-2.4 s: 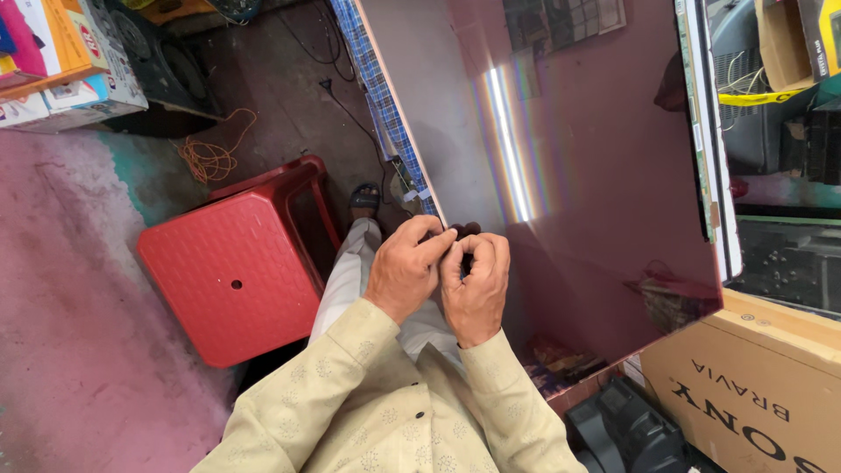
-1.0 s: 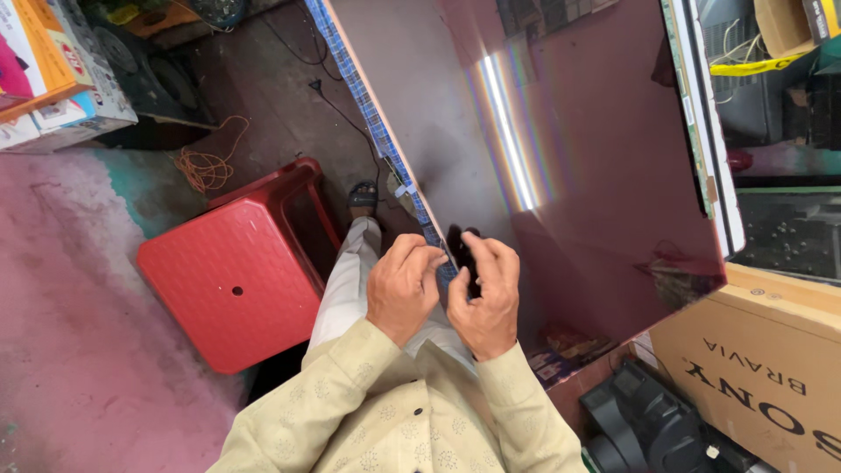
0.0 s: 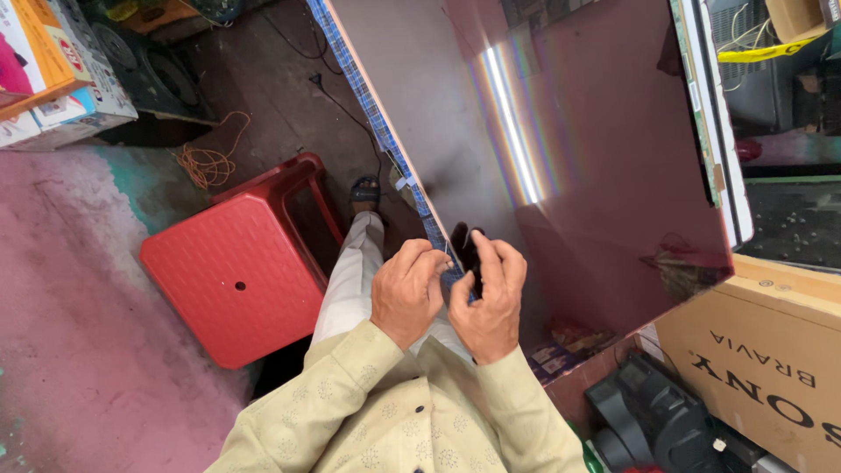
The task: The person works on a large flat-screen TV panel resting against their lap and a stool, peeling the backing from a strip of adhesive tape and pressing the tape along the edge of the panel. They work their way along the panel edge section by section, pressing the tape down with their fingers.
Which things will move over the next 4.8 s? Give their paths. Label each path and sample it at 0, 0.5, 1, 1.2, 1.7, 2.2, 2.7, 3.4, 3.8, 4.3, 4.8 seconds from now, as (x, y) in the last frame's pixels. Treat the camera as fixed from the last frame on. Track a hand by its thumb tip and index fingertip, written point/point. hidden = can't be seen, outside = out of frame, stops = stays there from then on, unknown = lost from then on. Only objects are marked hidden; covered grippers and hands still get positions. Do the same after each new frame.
thin strip of tape backing: (447, 254) (450, 251) (453, 262) (454, 278) (463, 279) (460, 292) (467, 288) (460, 288) (469, 300) (468, 316) (478, 323)
left hand: (441, 265)/(443, 257) (434, 270)/(443, 247) (448, 274)/(449, 263) (446, 284)/(450, 273) (453, 283)/(461, 262) (455, 295)/(457, 287) (455, 293)/(461, 273) (448, 313)/(452, 291) (462, 302)/(465, 287) (460, 329)/(460, 318) (468, 323)/(469, 309)
right hand: (466, 273)/(472, 238) (454, 266)/(455, 252) (470, 280)/(477, 253) (455, 278)/(455, 250) (466, 288)/(467, 277) (455, 281)/(458, 260) (469, 299)/(471, 290) (467, 299)/(467, 286) (475, 309)/(477, 295) (468, 308)/(466, 295) (485, 332)/(483, 323)

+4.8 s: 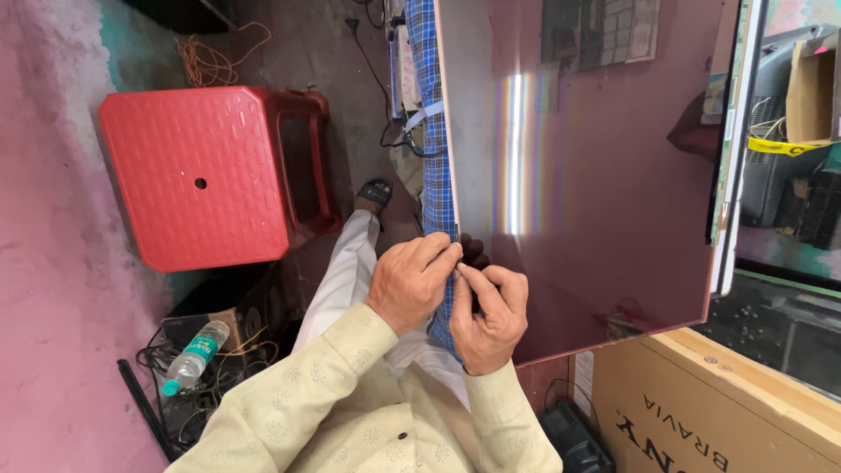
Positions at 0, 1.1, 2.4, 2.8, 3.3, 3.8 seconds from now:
thin strip of tape backing: (459, 261) (455, 254) (457, 274) (462, 278) (459, 290) (463, 288)
left hand: (447, 260)/(455, 243) (444, 263)/(450, 249) (443, 281)/(451, 263) (452, 278)/(460, 263) (448, 292)/(451, 280) (449, 291)/(460, 275)
right hand: (463, 275)/(466, 260) (470, 271)/(478, 239) (458, 271)/(460, 254) (465, 289)/(467, 276) (457, 281)/(460, 263) (467, 302)/(472, 286)

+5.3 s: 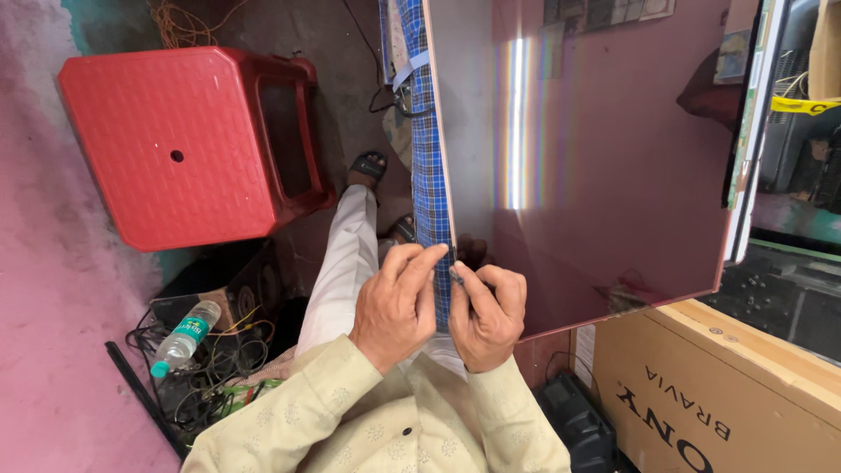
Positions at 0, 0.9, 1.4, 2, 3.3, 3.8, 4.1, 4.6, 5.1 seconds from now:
thin strip of tape backing: (451, 263) (380, 242) (455, 250) (464, 252) (462, 254) stops
left hand: (433, 278)/(443, 255) (389, 246)/(393, 232) (463, 246)/(452, 251) (467, 247)/(455, 257) (465, 245)/(461, 256) (460, 247)/(463, 252) (468, 242)/(466, 252) (465, 244)/(464, 254) (457, 257)/(452, 262)
right hand: (458, 279)/(459, 265) (394, 301)/(397, 261) (414, 349)/(414, 333) (427, 365)/(426, 349) (464, 368)/(464, 351) (464, 372)/(464, 356) (462, 375)/(463, 359) stops

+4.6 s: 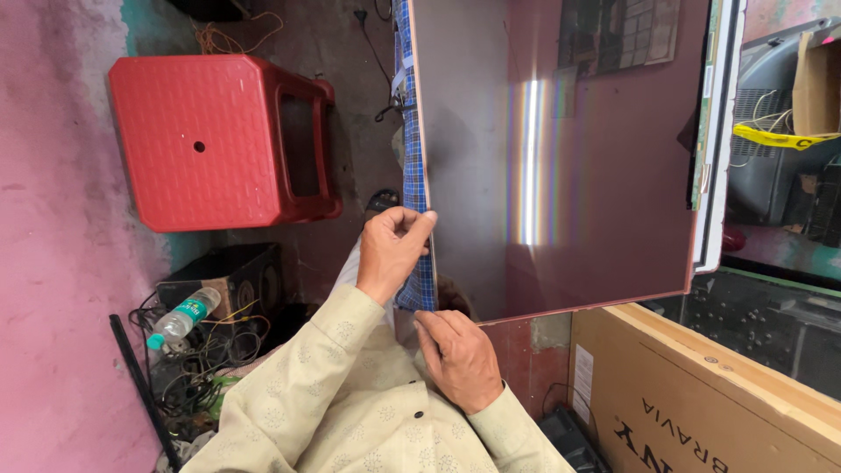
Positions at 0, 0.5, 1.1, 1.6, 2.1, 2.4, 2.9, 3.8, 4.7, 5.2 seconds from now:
thin strip of tape backing: (430, 219) (426, 223) (392, 234) (424, 220) (421, 226) (426, 221) (421, 228) (425, 225) (419, 233) (424, 239)
left hand: (432, 210)/(432, 222) (426, 224)/(421, 228) (399, 232)/(393, 240) (427, 211)/(425, 218) (420, 214)/(424, 220) (429, 210)/(427, 222) (423, 217)/(427, 220) (428, 226)/(419, 228) (411, 238)/(412, 229) (417, 248)/(418, 239)
right hand: (419, 330)/(420, 314) (418, 332)/(419, 316) (441, 243)/(443, 229) (443, 268)/(444, 255) (442, 274)/(444, 262) (442, 277)/(444, 265) (441, 276)/(444, 263) (445, 279)/(448, 267) (427, 241)/(427, 229) (440, 251)/(444, 234)

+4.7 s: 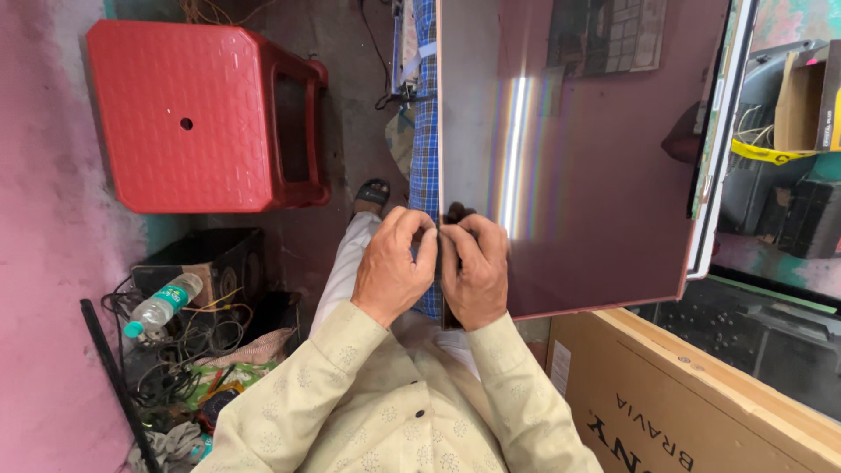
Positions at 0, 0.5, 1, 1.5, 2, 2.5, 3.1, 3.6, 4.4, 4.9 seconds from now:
thin strip of tape backing: (438, 230) (442, 236) (442, 238) (440, 254) (440, 255) (442, 269) (442, 278) (437, 284) stops
left hand: (429, 235)/(431, 226) (433, 245)/(436, 236) (424, 256)/(434, 236) (434, 260)/(434, 250) (422, 272)/(431, 248) (434, 273)/(434, 266) (431, 278)/(440, 264) (431, 286)/(431, 280) (432, 291)/(434, 280) (430, 287)/(441, 271)
right hand: (444, 238)/(446, 226) (457, 249)/(462, 232) (443, 253)/(444, 240) (456, 265)/(464, 237) (442, 270)/(444, 258) (455, 280)/(464, 248) (445, 290)/(446, 279) (444, 285)/(442, 263) (446, 292)/(449, 265) (446, 299)/(447, 287)

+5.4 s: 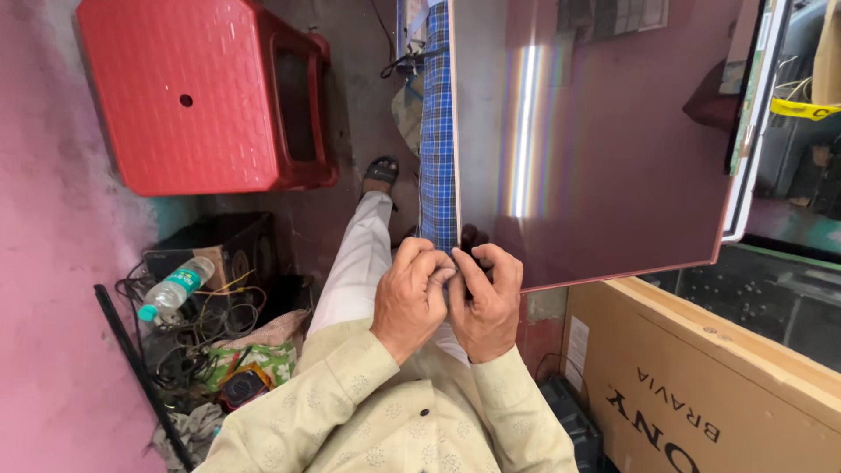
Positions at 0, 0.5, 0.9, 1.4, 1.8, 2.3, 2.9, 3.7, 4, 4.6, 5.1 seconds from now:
thin strip of tape backing: (452, 269) (457, 280) (455, 280) (459, 284) (456, 290) (459, 297) (455, 314) (457, 318) (460, 331) (463, 327) (455, 338)
left hand: (443, 270)/(444, 262) (443, 283)/(455, 260) (444, 289)/(451, 277) (445, 288)/(456, 265) (447, 296)/(451, 286) (441, 299)/(456, 276) (447, 316)/(451, 312) (449, 316)/(453, 311) (449, 328)/(454, 322) (450, 327)/(461, 310) (446, 339)/(451, 329)
right hand: (459, 273)/(459, 250) (461, 291)/(462, 281) (462, 286)/(462, 258) (463, 296)/(463, 286) (465, 298)/(467, 268) (464, 309)/(465, 299) (455, 303)/(459, 284) (472, 326)/(479, 296) (465, 325)/(462, 307) (467, 338)/(469, 323) (463, 337)/(460, 318)

